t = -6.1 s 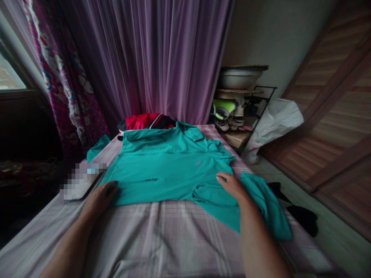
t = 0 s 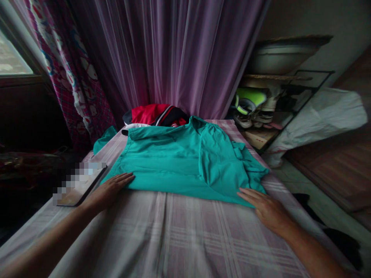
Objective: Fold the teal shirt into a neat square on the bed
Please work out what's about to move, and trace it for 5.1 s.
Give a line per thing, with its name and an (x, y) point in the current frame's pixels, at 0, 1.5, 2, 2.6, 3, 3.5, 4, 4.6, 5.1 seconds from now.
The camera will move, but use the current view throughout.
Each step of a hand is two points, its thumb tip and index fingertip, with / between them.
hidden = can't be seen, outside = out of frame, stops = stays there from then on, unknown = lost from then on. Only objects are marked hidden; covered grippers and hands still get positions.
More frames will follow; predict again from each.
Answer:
left hand: (118, 186)/(134, 177) (144, 166)/(142, 163) (200, 137)/(194, 134) (190, 136)/(190, 129) (214, 136)/(216, 142) (187, 123)/(189, 124) (147, 163)/(156, 158) (123, 179)/(136, 171) (124, 176)/(135, 168)
right hand: (257, 205)/(236, 194) (221, 180)/(220, 170) (220, 181)/(218, 170) (219, 181)/(220, 169) (220, 181)/(220, 170) (231, 176)/(227, 173) (230, 178)/(225, 182) (235, 194)/(231, 200) (236, 190)/(232, 195)

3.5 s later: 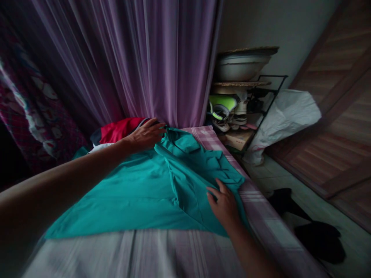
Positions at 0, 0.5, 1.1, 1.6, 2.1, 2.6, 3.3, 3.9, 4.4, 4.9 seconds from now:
left hand: (156, 142)/(159, 142) (115, 193)/(126, 185) (83, 220)/(102, 205) (83, 217)/(101, 202) (126, 191)/(117, 181) (126, 191)/(119, 181) (118, 194)/(120, 185) (88, 228)/(107, 215) (90, 233)/(104, 217) (116, 198)/(111, 186)
right hand: (210, 192)/(206, 188) (208, 196)/(205, 200) (213, 216)/(211, 222) (212, 213)/(210, 218) (136, 196)/(141, 182) (184, 188)/(180, 182) (192, 216)/(185, 205) (236, 221)/(220, 217) (230, 234)/(216, 221) (140, 201)/(145, 184)

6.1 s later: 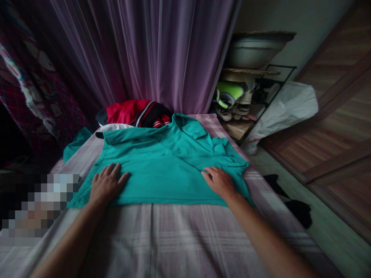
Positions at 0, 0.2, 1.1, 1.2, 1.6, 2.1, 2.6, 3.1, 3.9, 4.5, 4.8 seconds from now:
left hand: (126, 173)/(118, 164) (124, 174)/(116, 163) (122, 176)/(115, 167) (122, 176)/(115, 166) (162, 178)/(159, 166) (173, 186)/(170, 171) (175, 166)/(175, 159) unknown
right hand: (202, 173)/(202, 171) (207, 175)/(211, 178) (197, 190)/(191, 176) (209, 186)/(203, 174) (216, 184)/(211, 172) (179, 171)/(174, 159) (177, 173)/(174, 164) (212, 177)/(207, 169) (184, 182)/(182, 171) (151, 175)/(152, 164) (163, 174)/(163, 163)

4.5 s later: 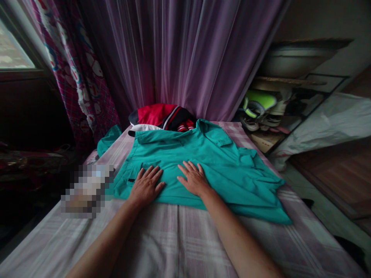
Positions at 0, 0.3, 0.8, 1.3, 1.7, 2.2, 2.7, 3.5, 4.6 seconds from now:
left hand: (163, 183)/(163, 171) (164, 183)/(163, 171) (163, 183)/(163, 171) (162, 183)/(162, 171) (162, 184)/(163, 175) (143, 191)/(143, 178) (126, 195)/(138, 182) (119, 202)/(135, 188) (149, 181)/(149, 171)
right hand: (176, 177)/(176, 165) (188, 178)/(188, 166) (214, 193)/(209, 181) (231, 195)/(226, 185) (239, 197)/(234, 193) (264, 207)/(258, 200) (271, 210)/(257, 203) (277, 222)/(265, 214) (194, 171)/(193, 157)

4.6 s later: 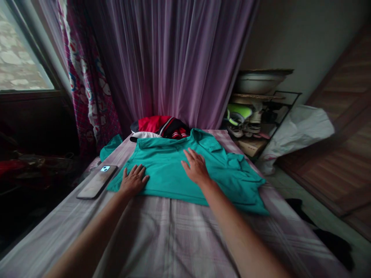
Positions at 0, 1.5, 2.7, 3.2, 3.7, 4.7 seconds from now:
right hand: (183, 162)/(183, 153) (206, 181)/(202, 176) stops

